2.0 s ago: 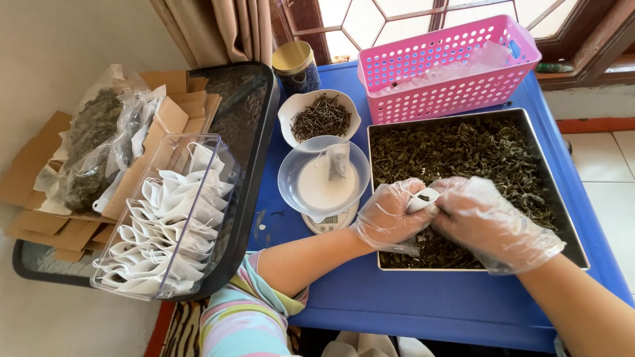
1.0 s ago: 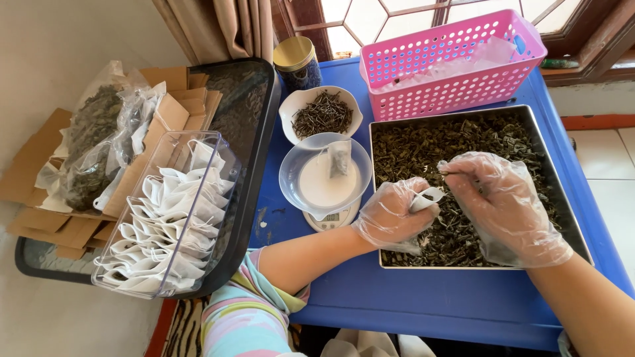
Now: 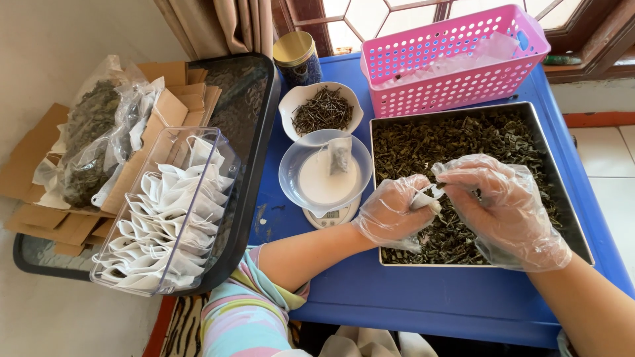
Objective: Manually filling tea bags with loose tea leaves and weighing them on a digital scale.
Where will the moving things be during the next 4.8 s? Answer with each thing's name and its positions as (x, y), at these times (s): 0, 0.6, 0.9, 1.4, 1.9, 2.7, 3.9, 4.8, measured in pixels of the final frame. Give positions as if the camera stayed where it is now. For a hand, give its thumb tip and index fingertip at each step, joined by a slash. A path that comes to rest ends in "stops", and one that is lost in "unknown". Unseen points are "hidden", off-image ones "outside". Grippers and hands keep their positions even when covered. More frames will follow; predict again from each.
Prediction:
left hand: (430, 204)/(415, 207) (432, 203)/(418, 207) (438, 210)/(448, 176) (435, 206)/(444, 180) (433, 212)/(420, 215) (431, 208)/(407, 211) (435, 208)/(407, 219) (433, 211)/(433, 208)
right hand: (449, 188)/(442, 181) (448, 194)/(440, 186) (428, 207)/(425, 192) (428, 204)/(425, 190) (435, 200)/(430, 196) (426, 234)/(428, 220) (448, 188)/(446, 182) (430, 203)/(425, 194)

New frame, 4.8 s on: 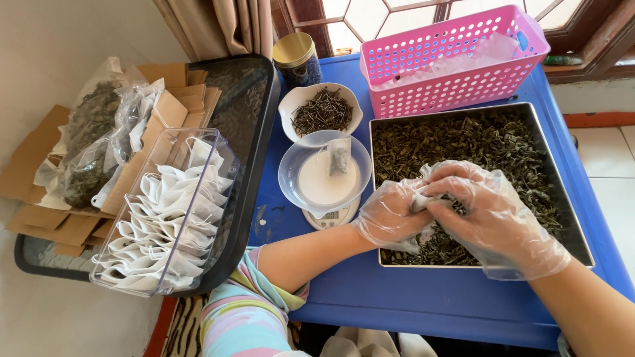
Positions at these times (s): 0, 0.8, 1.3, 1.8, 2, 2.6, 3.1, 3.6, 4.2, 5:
filled white tea bag: (421, 200) (425, 182) (421, 189) (424, 185) (421, 188) (428, 187) (424, 190) (421, 191) (427, 191) (428, 192)
left hand: (433, 210)/(433, 208) (434, 194)/(432, 183) (433, 198)/(430, 190) (432, 197)/(423, 190) (429, 197)/(432, 189) (440, 201)/(445, 190) (428, 203)/(427, 198) (432, 201)/(432, 196) (443, 208)/(434, 196) (436, 197)/(429, 203)
right hand: (429, 202)/(425, 193) (448, 179)/(447, 176) (434, 193)/(426, 185) (435, 186)/(435, 181) (431, 195)/(430, 185) (446, 182)/(441, 184) (432, 194)/(438, 182) (431, 192)/(436, 182) (442, 185)/(443, 182) (435, 192)/(437, 189)

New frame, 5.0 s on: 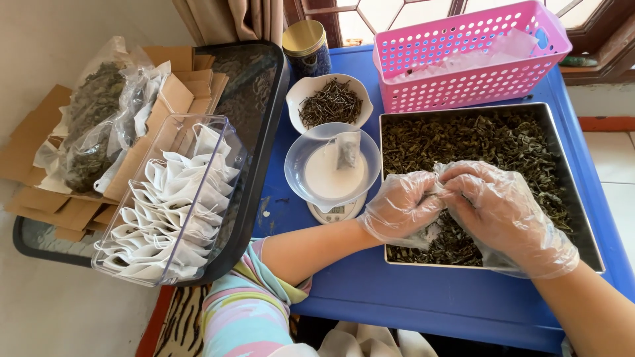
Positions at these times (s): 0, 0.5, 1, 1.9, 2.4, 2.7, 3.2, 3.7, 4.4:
filled white tea bag: (436, 190) (444, 187) (471, 179) (317, 173) stops
left hand: (446, 195)/(438, 201) (450, 207)/(461, 196) (456, 258)/(465, 238) (449, 274)/(462, 262) (460, 276)/(468, 269) (463, 284)/(474, 277) (463, 279)/(479, 274) (459, 273)/(481, 269) (458, 254)/(446, 270)
right hand: (445, 190)/(447, 187) (460, 182)/(460, 183) (485, 163)/(487, 162) (373, 144)/(383, 155) (399, 187)/(418, 187) (401, 187)/(420, 187) (401, 189)/(419, 185) (400, 190)/(418, 186) (346, 159)/(346, 147)

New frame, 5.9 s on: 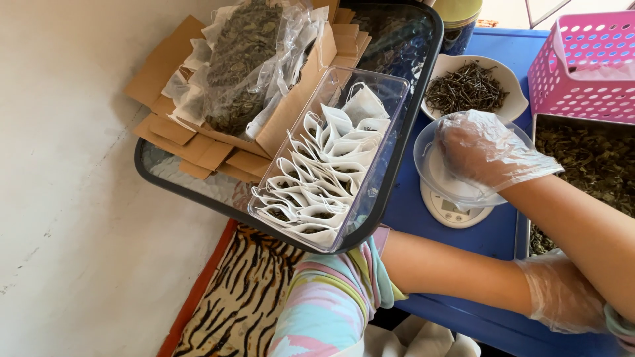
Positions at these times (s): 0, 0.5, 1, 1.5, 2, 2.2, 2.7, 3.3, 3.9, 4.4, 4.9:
filled white tea bag: hidden (490, 121) (500, 179) (496, 178) (494, 179) (463, 179) (453, 167) stops
left hand: (499, 278)/(508, 272) (608, 298)/(630, 293) (605, 306)/(621, 307) (612, 299)/outside (610, 301)/outside (608, 306)/outside (607, 307)/(622, 314) (616, 317)/(633, 317) (616, 317)/(618, 313) (622, 316)/(606, 314) (586, 311)/(616, 310)
right hand: (457, 146)/(460, 151) (514, 106)/(527, 132) unknown

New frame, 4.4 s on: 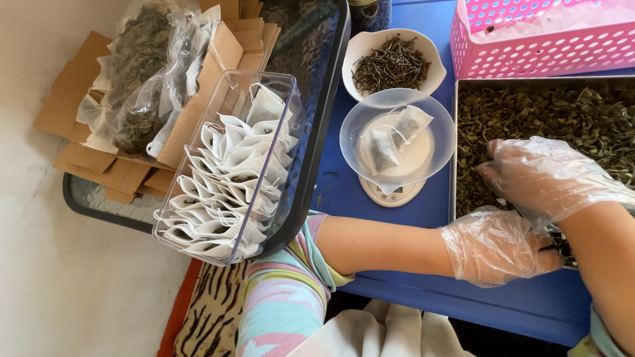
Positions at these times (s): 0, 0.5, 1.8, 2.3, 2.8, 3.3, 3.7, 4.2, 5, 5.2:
empty white tea bag: hidden hidden hidden hidden hidden outside (560, 125) (539, 146) (534, 151) (544, 152)
left hand: (547, 265)/(539, 263) (523, 263)/(549, 258) (545, 255)/(562, 246) (528, 254)/(561, 246) (528, 259)/(562, 248) (525, 259)/(551, 248) (554, 271)/(550, 247) (551, 168)/(541, 135) (532, 139)/(524, 134) (536, 143)/(524, 130)
right hand: (486, 171)/(507, 173) (486, 156)/(522, 176) unknown

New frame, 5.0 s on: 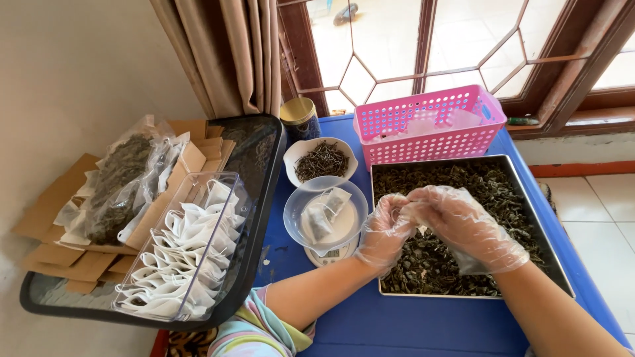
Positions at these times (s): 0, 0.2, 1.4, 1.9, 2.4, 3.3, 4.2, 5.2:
empty white tea bag: (415, 215) (420, 215) (421, 211) (429, 211) (411, 202) (409, 213) (407, 215) (411, 221)
left hand: (413, 207)/(408, 204) (416, 210)/(409, 202) (415, 217)/(409, 198) (416, 221)/(415, 221) (410, 211)/(409, 213) (413, 214)/(410, 222) (409, 217)/(413, 222) (411, 219)/(414, 230)
right hand: (416, 198)/(407, 192) (427, 195)/(415, 182) (416, 215)/(410, 187) (442, 190)/(434, 180) (412, 215)/(414, 206) (418, 220)/(415, 234) (414, 218)/(413, 237) (426, 221)/(421, 236)

